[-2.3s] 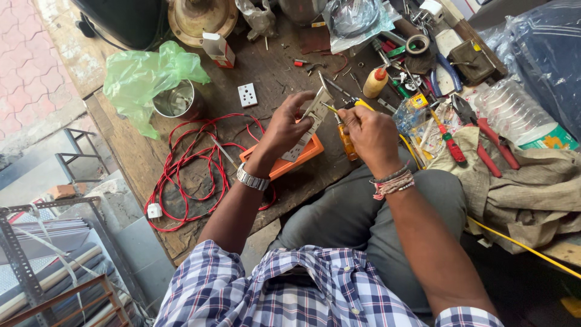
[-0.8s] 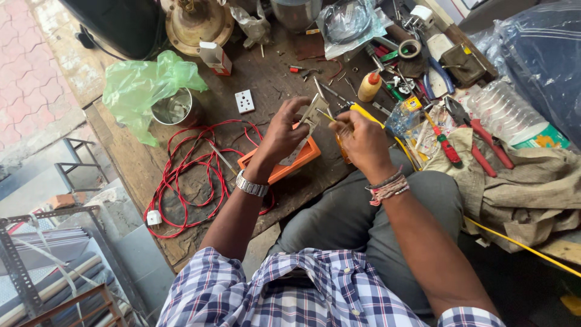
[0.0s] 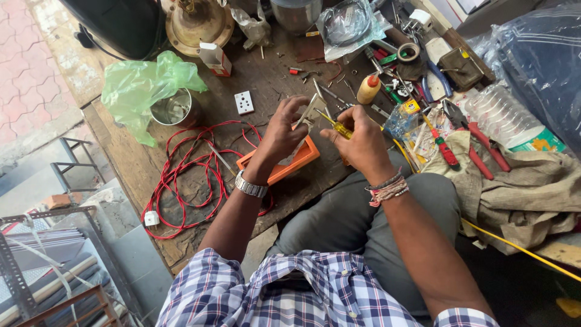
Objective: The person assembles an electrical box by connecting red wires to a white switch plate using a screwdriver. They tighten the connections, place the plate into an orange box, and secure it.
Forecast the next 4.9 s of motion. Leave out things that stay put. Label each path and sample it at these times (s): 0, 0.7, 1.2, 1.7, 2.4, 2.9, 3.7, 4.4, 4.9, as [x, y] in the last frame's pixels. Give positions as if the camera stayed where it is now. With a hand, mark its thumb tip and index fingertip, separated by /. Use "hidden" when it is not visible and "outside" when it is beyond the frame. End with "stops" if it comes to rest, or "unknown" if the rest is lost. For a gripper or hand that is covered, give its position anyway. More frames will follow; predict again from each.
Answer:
small yellow screwdriver: [340, 128] [335, 127] [360, 111] [353, 111] [342, 123] stops
right hand: [327, 128]/[343, 121] [325, 129]/[326, 126] [342, 110]/[344, 116] [338, 115]/[345, 102] [335, 128]/[336, 113] [332, 125]/[345, 116] [335, 125]/[338, 114] [332, 123]/[337, 115] [328, 127]/[342, 114]

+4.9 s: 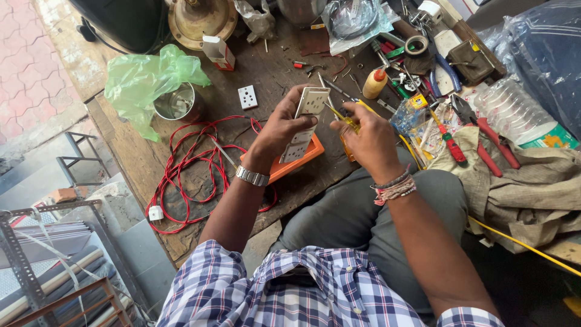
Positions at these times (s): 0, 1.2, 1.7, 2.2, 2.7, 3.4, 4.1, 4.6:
white switch plate: [304, 125] [303, 128] [298, 128] [299, 129] [298, 146] [302, 150] [304, 148] [300, 144]
small yellow screwdriver: [347, 120] [348, 122] [340, 124] [340, 126] [359, 116] [320, 130] [326, 123] [317, 131]
left hand: [315, 121]/[316, 90] [315, 127]/[317, 95] [310, 129]/[317, 97] [310, 130]/[317, 98] [321, 160]/[316, 114] [305, 136]/[307, 132] [308, 136]/[308, 131] [298, 132]/[295, 127]
right hand: [333, 123]/[346, 110] [335, 123]/[350, 117] [335, 125]/[337, 124] [332, 131]/[336, 120] [352, 122]/[359, 116] [315, 136]/[319, 131] [318, 132]/[322, 127] [312, 135]/[315, 128]

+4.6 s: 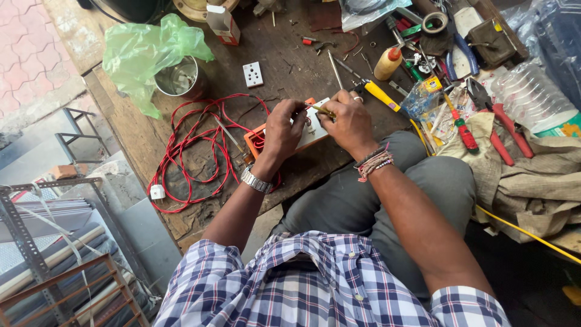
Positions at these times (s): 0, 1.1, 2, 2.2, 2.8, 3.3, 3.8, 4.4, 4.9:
small yellow screwdriver: [326, 113] [336, 106] [335, 107] [335, 107] [336, 106] [340, 127] [328, 122] [323, 119] [323, 118]
left hand: [306, 113]/[303, 108] [304, 121]/[302, 122] [308, 118]/[305, 118] [308, 120]/[306, 118] [312, 118]/[322, 111] [312, 121]/[309, 118] [309, 118]/[306, 117] stops
right hand: [320, 117]/[323, 109] [327, 114]/[329, 108] [328, 115]/[329, 109] [327, 114]/[328, 108] [327, 114]/[332, 106] [333, 130]/[337, 123] [325, 125]/[328, 121] [324, 119]/[325, 122] [321, 118]/[326, 124]

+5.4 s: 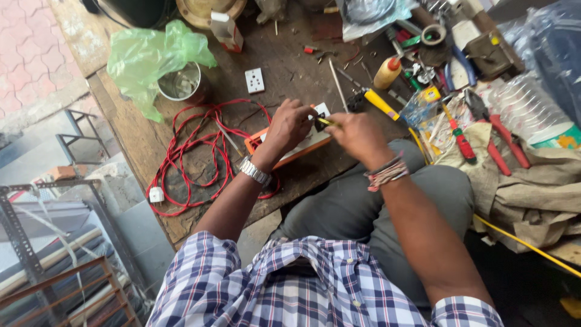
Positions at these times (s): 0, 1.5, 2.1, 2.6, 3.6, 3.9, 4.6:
white switch plate: [301, 132] [302, 131] [301, 137] [304, 144] stops
small yellow screwdriver: [330, 123] [336, 109] [317, 114] hidden hidden hidden hidden
right hand: [327, 126]/[331, 119] [330, 110]/[336, 86] [317, 121]/[315, 96] [316, 122]/[299, 98] stops

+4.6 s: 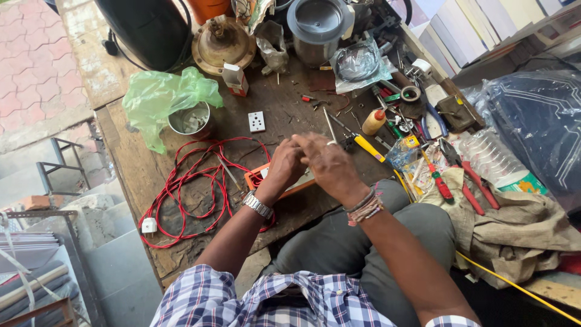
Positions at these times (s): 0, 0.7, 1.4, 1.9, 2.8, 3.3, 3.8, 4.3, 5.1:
left hand: [307, 159]/[309, 153] [307, 158]/[308, 153] [265, 130]/[268, 121] [246, 189]/[247, 169] [294, 134]/[290, 105] [306, 147]/[308, 120] [309, 141]/[314, 135] [311, 139]/[313, 148] [312, 146]/[309, 144]
right hand: [305, 158]/[298, 135] [311, 156]/[298, 140] [327, 140]/[335, 117] [323, 145]/[327, 127] [323, 149]/[327, 132] [322, 149]/[322, 132] [320, 146]/[320, 137] [320, 147]/[325, 135] [322, 138]/[321, 152]

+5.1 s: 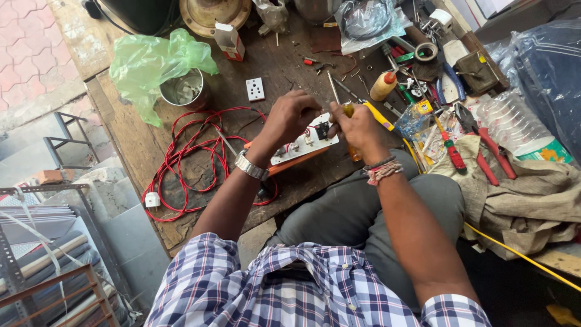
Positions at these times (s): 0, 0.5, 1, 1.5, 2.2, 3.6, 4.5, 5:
small yellow screwdriver: [345, 112] [337, 119] [345, 115] [334, 119] [341, 121] [342, 122] [359, 113] [341, 117]
left hand: [318, 113]/[315, 111] [317, 117]/[315, 113] [310, 117]/[315, 111] [316, 121]/[318, 116] [310, 116]/[311, 116] [317, 121]/[315, 117] [319, 128]/[328, 126] [318, 128]/[325, 124]
right hand: [329, 104]/[328, 119] [325, 117]/[326, 112] [336, 121]/[339, 114] [338, 120]/[329, 115] [335, 128]/[337, 122] [329, 129]/[327, 121] [351, 115]/[358, 92] [338, 122]/[336, 102]

